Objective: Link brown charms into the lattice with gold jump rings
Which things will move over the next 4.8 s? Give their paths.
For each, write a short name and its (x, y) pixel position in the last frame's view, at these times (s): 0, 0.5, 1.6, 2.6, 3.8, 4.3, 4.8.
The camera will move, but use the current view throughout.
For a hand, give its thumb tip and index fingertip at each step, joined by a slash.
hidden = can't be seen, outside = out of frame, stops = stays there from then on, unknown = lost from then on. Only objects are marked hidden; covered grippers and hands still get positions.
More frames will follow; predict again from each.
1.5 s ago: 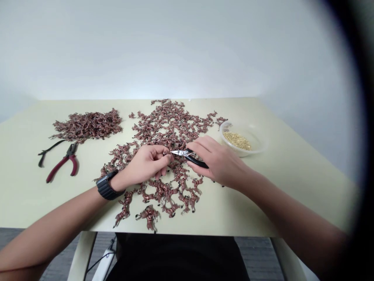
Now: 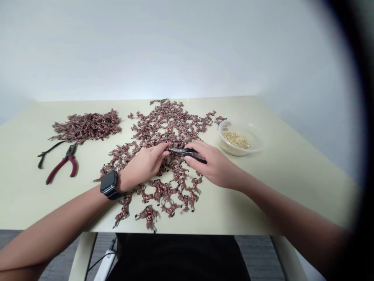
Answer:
left hand: (167, 154)/(170, 147) (165, 153)/(169, 146) (170, 150)/(173, 160) (167, 153)/(170, 148) (170, 152)/(173, 158) (164, 151)/(170, 140) (169, 151)/(169, 160)
right hand: (187, 158)/(186, 156) (188, 152)/(186, 163) (189, 159)/(187, 148) (185, 154)/(183, 158) (184, 159)/(182, 151) (186, 150)/(181, 162) (188, 159)/(185, 148)

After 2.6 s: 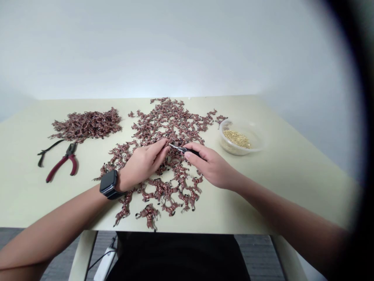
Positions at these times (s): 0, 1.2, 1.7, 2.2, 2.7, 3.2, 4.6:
left hand: (167, 151)/(170, 146) (170, 150)/(173, 157) (165, 150)/(170, 139) (170, 150)/(169, 159) (170, 151)/(170, 160) (165, 156)/(172, 143) (168, 154)/(171, 147)
right hand: (186, 153)/(183, 157) (185, 158)/(183, 150) (186, 149)/(181, 160) (188, 157)/(186, 147) (189, 158)/(187, 147) (188, 151)/(184, 162) (189, 158)/(186, 147)

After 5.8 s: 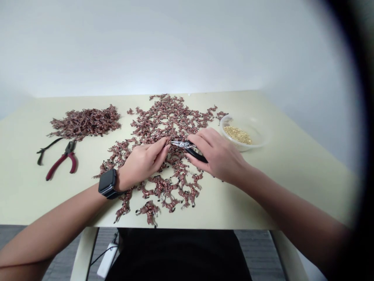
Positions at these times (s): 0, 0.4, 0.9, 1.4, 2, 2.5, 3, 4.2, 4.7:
brown horse charm: (167, 144) (167, 144) (167, 144) (168, 144) (167, 144) (167, 144) (167, 145) (163, 150) (162, 152)
left hand: (167, 151)/(170, 142) (168, 152)/(170, 142) (167, 152)/(171, 141) (165, 152)/(171, 140) (167, 149)/(170, 144) (168, 151)/(171, 145) (166, 153)/(171, 140) (165, 152)/(168, 150) (164, 152)/(167, 153)
right hand: (190, 154)/(187, 141) (190, 154)/(187, 141) (188, 154)/(186, 149) (189, 148)/(184, 160) (189, 154)/(187, 141) (189, 155)/(186, 142) (188, 152)/(184, 155) (190, 152)/(189, 141) (191, 155)/(185, 142)

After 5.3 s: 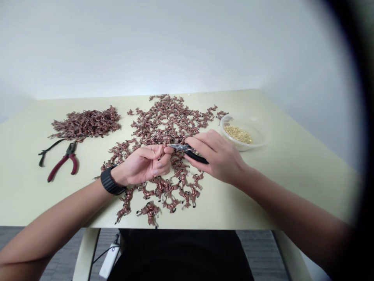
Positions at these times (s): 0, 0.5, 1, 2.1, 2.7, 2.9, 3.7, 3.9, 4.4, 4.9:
black-handled pliers: (187, 149) (187, 151) (184, 157) (187, 150) (186, 150) (186, 150) stops
left hand: (165, 153)/(167, 154) (165, 157)/(166, 157) (165, 163)/(163, 166) (165, 153)/(168, 155) (166, 157)/(168, 156) (166, 156)/(167, 156) (165, 154)/(168, 154) (166, 154)/(168, 154) (166, 152)/(168, 155) (169, 144)/(169, 147)
right hand: (191, 156)/(186, 144) (189, 159)/(184, 148) (189, 158)/(181, 159) (191, 155)/(185, 144) (189, 157)/(183, 146) (188, 158)/(183, 147) (189, 156)/(186, 144) stops

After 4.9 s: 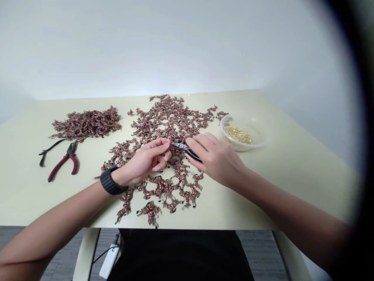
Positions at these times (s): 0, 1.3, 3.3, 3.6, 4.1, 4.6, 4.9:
brown horse charm: (165, 148) (167, 146) (106, 116) hidden hidden hidden hidden
brown horse charm: hidden hidden hidden hidden (133, 129) (131, 126) (124, 120)
left hand: (169, 144)/(169, 147) (167, 142)/(172, 144) (114, 112)/(109, 110) (122, 119)/(122, 115) unknown
right hand: (192, 155)/(186, 145) (191, 154)/(187, 141) (187, 150)/(186, 144) (186, 152)/(185, 143) (186, 155)/(185, 145) (180, 163)/(182, 145) (226, 120)/(222, 126)

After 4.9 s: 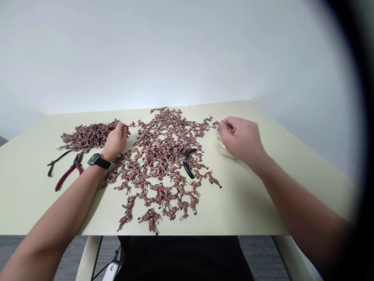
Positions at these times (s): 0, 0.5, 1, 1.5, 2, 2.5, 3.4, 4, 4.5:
brown horse charm: (127, 133) (130, 137) (128, 136) (143, 148) (160, 164) (162, 170) (160, 166) (167, 160) (174, 161)
small gold jump ring: hidden hidden (218, 138) (206, 135) (180, 163) (180, 160) (180, 162) (179, 164) (181, 159)
left hand: (128, 129)/(130, 131) (131, 132)/(132, 132) (130, 130)/(129, 131) (160, 146)/(149, 156) (177, 165)/(180, 163) (178, 168)/(181, 164) (178, 166)/(179, 166) (167, 159)/(171, 158) (178, 167)/(178, 166)
right hand: (219, 130)/(217, 136) (225, 143)/(224, 145) (223, 141)/(222, 142) (206, 139)/(211, 145) (181, 166)/(182, 169) (181, 162)/(183, 167) (180, 165)/(181, 170) (180, 163)/(180, 167) (181, 159)/(182, 162)

